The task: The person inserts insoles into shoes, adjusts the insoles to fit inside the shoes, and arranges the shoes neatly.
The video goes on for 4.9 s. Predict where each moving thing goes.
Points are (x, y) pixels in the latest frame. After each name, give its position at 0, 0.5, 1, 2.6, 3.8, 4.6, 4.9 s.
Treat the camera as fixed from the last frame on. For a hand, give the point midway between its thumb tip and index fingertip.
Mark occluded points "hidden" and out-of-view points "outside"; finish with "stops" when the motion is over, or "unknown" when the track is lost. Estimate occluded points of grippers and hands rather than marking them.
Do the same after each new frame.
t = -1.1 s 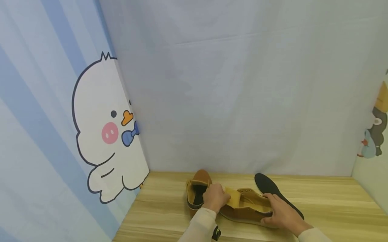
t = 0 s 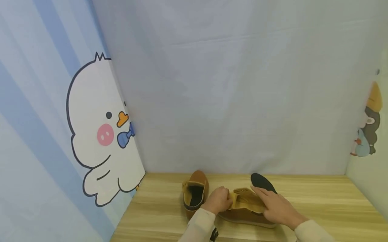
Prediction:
black insole: (267, 186) (267, 186) (267, 186) (273, 192) (272, 184) (262, 187) (258, 190)
left hand: (225, 198) (231, 199) (236, 198) stops
right hand: (251, 194) (246, 189) (247, 191) (268, 191) (273, 187) (256, 192) (254, 193)

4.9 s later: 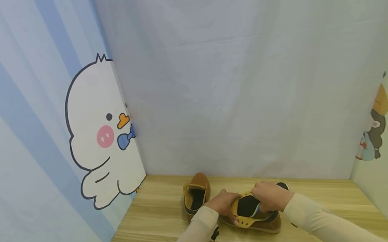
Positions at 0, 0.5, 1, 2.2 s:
black insole: (259, 202) (256, 205) (252, 208) (244, 210)
right hand: (256, 200) (254, 201) (248, 204) (238, 209)

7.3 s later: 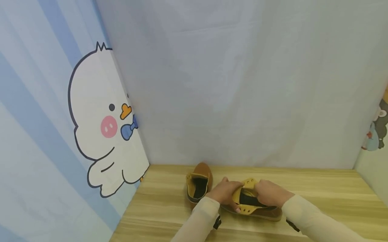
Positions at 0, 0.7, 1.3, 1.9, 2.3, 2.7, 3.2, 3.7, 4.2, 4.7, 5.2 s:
brown leather shoe: (250, 202) (249, 202) (248, 202) (248, 202) (249, 201) (240, 199) (234, 191) (234, 191) (227, 172) (190, 164) (172, 178)
black insole: (250, 200) (253, 202) (260, 202) (260, 203) (255, 204) (241, 202) hidden hidden hidden hidden hidden
left hand: (238, 193) (232, 184) (244, 194) (238, 195) (231, 190) (227, 184) (232, 181) (229, 181) (221, 164) (186, 156) (170, 168)
right hand: (250, 189) (251, 185) (254, 184) (253, 185) (255, 190) (244, 195) (242, 199) (254, 204) stops

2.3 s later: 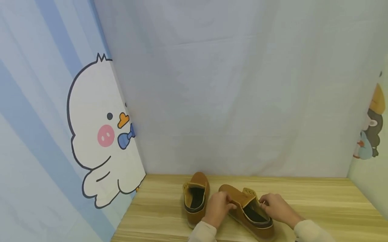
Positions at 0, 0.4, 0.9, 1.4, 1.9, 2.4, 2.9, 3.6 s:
brown leather shoe: (246, 210) (238, 208) (232, 201) (231, 200) (224, 180) (187, 173) (169, 187) hidden
black insole: (253, 214) (238, 212) hidden hidden hidden hidden hidden hidden
left hand: (228, 200) (225, 193) (229, 190) (226, 190) (218, 173) (183, 164) (167, 177) unknown
right hand: (252, 199) (242, 205) (239, 209) (252, 214) stops

